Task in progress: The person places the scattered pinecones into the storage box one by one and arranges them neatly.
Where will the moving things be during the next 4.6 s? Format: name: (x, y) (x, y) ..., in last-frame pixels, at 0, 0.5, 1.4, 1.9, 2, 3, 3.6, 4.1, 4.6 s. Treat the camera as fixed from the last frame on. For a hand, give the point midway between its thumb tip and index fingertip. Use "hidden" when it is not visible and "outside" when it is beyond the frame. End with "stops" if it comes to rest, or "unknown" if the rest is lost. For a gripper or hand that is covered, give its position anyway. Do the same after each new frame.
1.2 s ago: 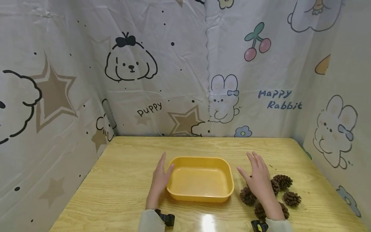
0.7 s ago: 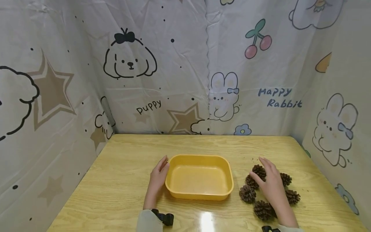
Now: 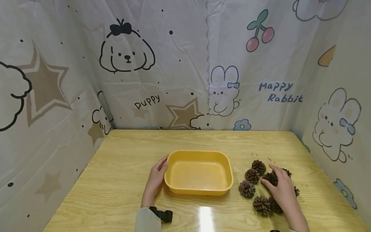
brown pinecone: (270, 179) (270, 180) (270, 180) (272, 177) (271, 177) (263, 170) (255, 166) (245, 164) (233, 161)
right hand: (263, 171) (265, 175) (267, 175) (268, 172) (268, 172) (261, 167) (253, 162) (244, 161) (232, 158)

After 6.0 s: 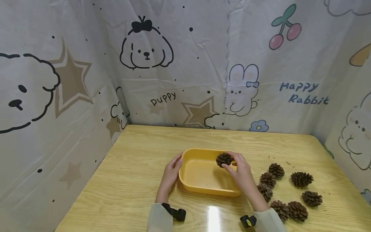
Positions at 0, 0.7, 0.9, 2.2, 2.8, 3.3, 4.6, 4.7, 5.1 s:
brown pinecone: (224, 160) (212, 161) (209, 160) (197, 163) stops
right hand: (223, 157) (210, 157) (207, 157) (195, 159) (195, 160) (196, 159) (205, 158) (207, 159) (216, 162)

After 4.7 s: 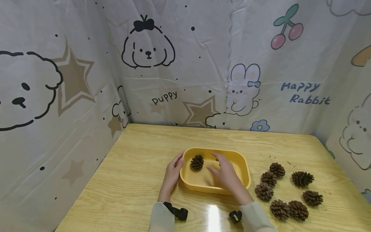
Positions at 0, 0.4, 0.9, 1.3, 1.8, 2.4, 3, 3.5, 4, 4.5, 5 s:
round grayish-brown pinecone: (264, 191) (264, 191) (264, 191) (264, 191) (264, 191) (265, 190) (265, 190) (266, 190) (266, 184) (264, 178) (257, 172)
right hand: (208, 158) (217, 161) (232, 164) (247, 167) (257, 176) (258, 184) (257, 186) (258, 185) (260, 179) (260, 174) (253, 169)

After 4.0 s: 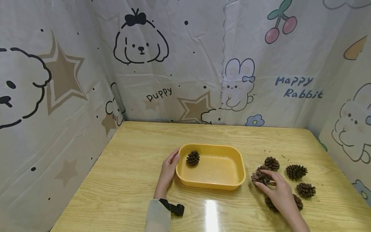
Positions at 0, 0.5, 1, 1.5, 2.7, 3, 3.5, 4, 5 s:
round grayish-brown pinecone: (260, 179) (258, 173) (251, 168) (238, 162) (220, 159) (216, 158) (210, 159) (207, 160) (203, 159)
right hand: (255, 174) (255, 169) (248, 164) (236, 160) (216, 157) (212, 156) (206, 156) (204, 158) (199, 157)

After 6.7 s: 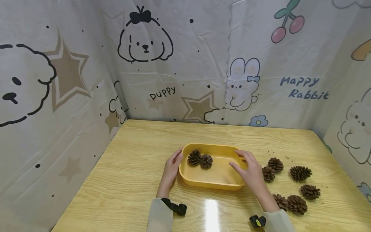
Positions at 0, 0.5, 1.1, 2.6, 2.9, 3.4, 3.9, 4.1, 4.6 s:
brown pinecone: (279, 202) (279, 202) (279, 202) (280, 202) (280, 202) (280, 196) (275, 184) (270, 180) (261, 173)
right hand: (231, 156) (245, 164) (260, 174) (272, 199) (273, 197) (273, 191) (270, 180) (266, 176) (256, 170)

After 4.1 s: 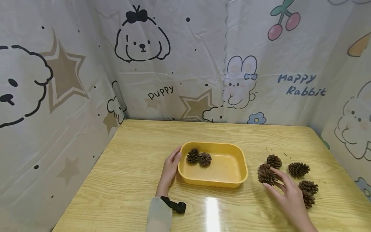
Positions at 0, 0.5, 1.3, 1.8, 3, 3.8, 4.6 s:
brown pinecone: (267, 177) (259, 170) (244, 160) (236, 156) (225, 155) (219, 157) (216, 158)
right hand: (264, 173) (254, 168) (242, 158) (234, 155) (222, 153) (215, 155) (212, 155)

